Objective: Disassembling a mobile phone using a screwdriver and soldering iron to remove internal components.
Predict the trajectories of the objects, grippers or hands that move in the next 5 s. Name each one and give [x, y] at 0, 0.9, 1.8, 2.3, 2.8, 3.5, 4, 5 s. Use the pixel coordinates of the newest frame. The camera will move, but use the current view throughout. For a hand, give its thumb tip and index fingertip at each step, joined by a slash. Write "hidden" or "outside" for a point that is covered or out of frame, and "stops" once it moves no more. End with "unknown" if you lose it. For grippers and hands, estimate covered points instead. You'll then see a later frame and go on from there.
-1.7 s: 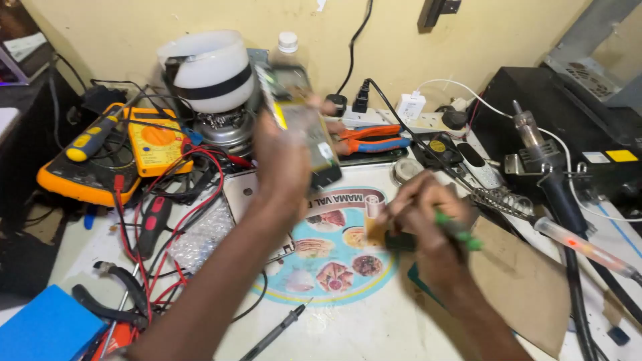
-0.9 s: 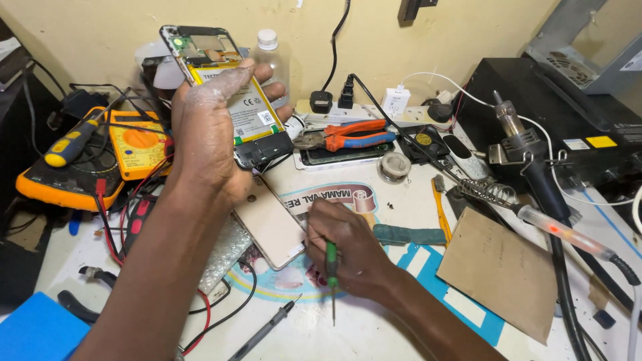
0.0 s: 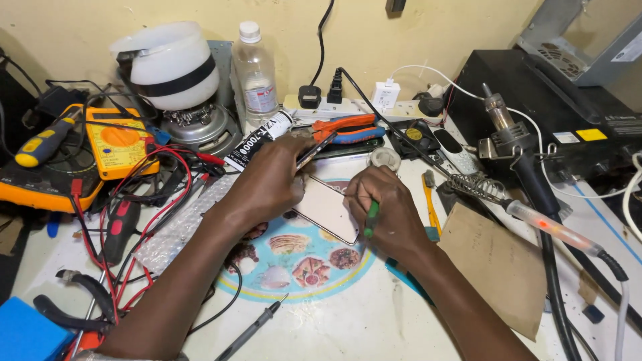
opened smartphone with exposed battery: [315, 149] [299, 156] [312, 157] [317, 160] [320, 162] [318, 165] [320, 164] [330, 166]
green-handled screwdriver: [370, 223] [370, 195] [363, 209] [357, 212] [361, 209] [364, 207] [369, 206] [387, 201]
pale gold phone back cover: [326, 208] [333, 205] [352, 207] stops
left hand: [300, 181]/[314, 141] [319, 136]/[323, 149] [285, 121]/[335, 133] [293, 122]/[340, 137] [310, 130]/[337, 151] [312, 130]/[328, 136] [318, 134]/[331, 138] [337, 145]/[334, 134]
right hand: [350, 203]/[369, 216] [351, 178]/[378, 191] [365, 214]/[366, 200] [358, 216]/[358, 203] [355, 222]/[361, 193] [382, 197]/[367, 202] [375, 214]/[374, 203] [393, 200]/[389, 193]

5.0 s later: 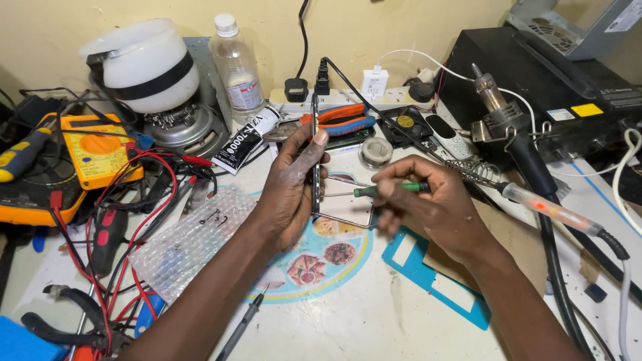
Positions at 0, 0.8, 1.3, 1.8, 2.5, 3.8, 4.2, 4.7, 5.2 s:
green-handled screwdriver: [375, 191] [387, 180] [391, 178] [394, 171] [346, 208] [357, 201] [359, 203] [363, 202] [367, 200]
left hand: [320, 135]/[318, 125] [307, 131]/[325, 138] [291, 124]/[325, 140] [307, 128]/[332, 150] [297, 125]/[341, 145] [313, 131]/[323, 152] [313, 130]/[323, 150] [313, 130]/[319, 154] [312, 131]/[320, 148]
right hand: [381, 189]/[377, 182] [392, 176]/[391, 173] [394, 170]/[394, 171] [394, 175]/[396, 163] [351, 213]/[348, 202] [366, 210]/[362, 211] [366, 198]/[367, 203] [366, 203]/[372, 201] [367, 216]/[373, 190]

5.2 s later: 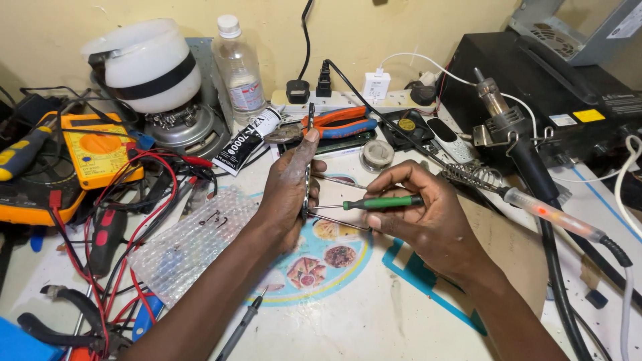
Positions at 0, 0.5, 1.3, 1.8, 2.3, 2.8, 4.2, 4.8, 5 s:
green-handled screwdriver: [368, 204] [370, 203] [392, 181] [396, 176] [358, 208] [351, 211] [374, 204] [373, 206] [378, 203]
left hand: [314, 133]/[321, 150] [313, 133]/[318, 152] [292, 124]/[339, 141] [303, 132]/[337, 155] [281, 121]/[341, 139] [289, 121]/[341, 135] [318, 136]/[325, 141] stops
right hand: [369, 219]/[375, 193] [368, 219]/[369, 192] [395, 180]/[393, 178] [395, 190]/[398, 172] [366, 214]/[362, 200] [357, 218]/[354, 203] [375, 212]/[372, 196] [380, 205]/[377, 201] [377, 214]/[377, 195]

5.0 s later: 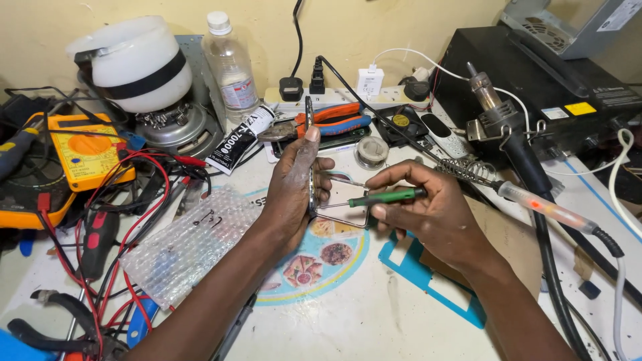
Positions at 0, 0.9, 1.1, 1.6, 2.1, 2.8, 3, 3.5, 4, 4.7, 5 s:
green-handled screwdriver: [373, 199] [388, 182] [402, 176] [367, 201] [363, 201] [366, 200] [368, 196] [374, 196] [376, 194] [376, 197] [391, 183]
left hand: [313, 134]/[318, 140] [274, 127]/[318, 140] [287, 134]/[318, 154] [278, 127]/[337, 138] [288, 124]/[338, 140] [293, 124]/[337, 144] [296, 128]/[336, 144] [302, 129]/[338, 149] [303, 135]/[329, 141] [299, 140]/[325, 148] [276, 123]/[322, 135]
right hand: [372, 210]/[371, 191] [390, 182]/[391, 175] [407, 171]/[408, 166] [372, 204]/[370, 195] [366, 210]/[363, 192] [378, 196]/[369, 198] [364, 208]/[366, 185] [372, 207]/[376, 187] [373, 206]/[377, 180] [378, 207]/[377, 193] [395, 186]/[393, 179]

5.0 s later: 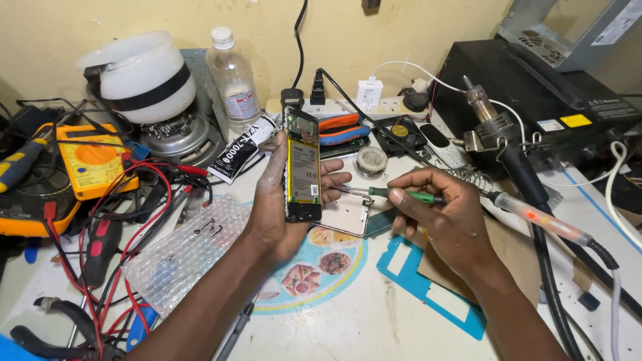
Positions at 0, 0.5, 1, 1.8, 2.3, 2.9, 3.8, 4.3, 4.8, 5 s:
green-handled screwdriver: [388, 194] [389, 191] [370, 212] [369, 214] [365, 214] [364, 213] [369, 209] [380, 202] [394, 190] [402, 184]
left hand: [276, 135]/[321, 146] [282, 138]/[324, 154] [258, 130]/[326, 137] [260, 130]/[326, 139] [266, 131]/[325, 140] [285, 135]/[328, 151] [283, 135]/[325, 145] [268, 135]/[315, 141] [270, 136]/[322, 143] [278, 137]/[324, 144]
right hand: [392, 196]/[391, 189] [393, 198]/[395, 182] [378, 210]/[378, 209] [375, 213]/[375, 210] [369, 217]/[368, 206] [358, 226]/[360, 200] [370, 219]/[370, 203] [381, 209]/[383, 197] [396, 195]/[399, 185] [407, 181]/[409, 179]

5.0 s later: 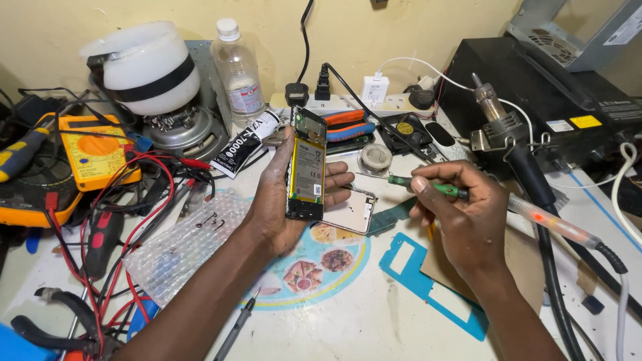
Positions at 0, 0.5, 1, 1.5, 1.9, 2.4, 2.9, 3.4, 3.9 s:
green-handled screwdriver: [409, 183] [380, 206] [379, 206] [370, 208] [371, 206] [376, 204] [377, 207] [384, 201] [402, 188]
right hand: [414, 180]/[416, 177] [385, 204]/[386, 202] [384, 204]/[385, 203] [372, 214]/[364, 202] [378, 212]/[370, 201] [379, 212]/[382, 202] [376, 212]/[378, 202] [384, 206]/[387, 198] [406, 187]/[405, 185]

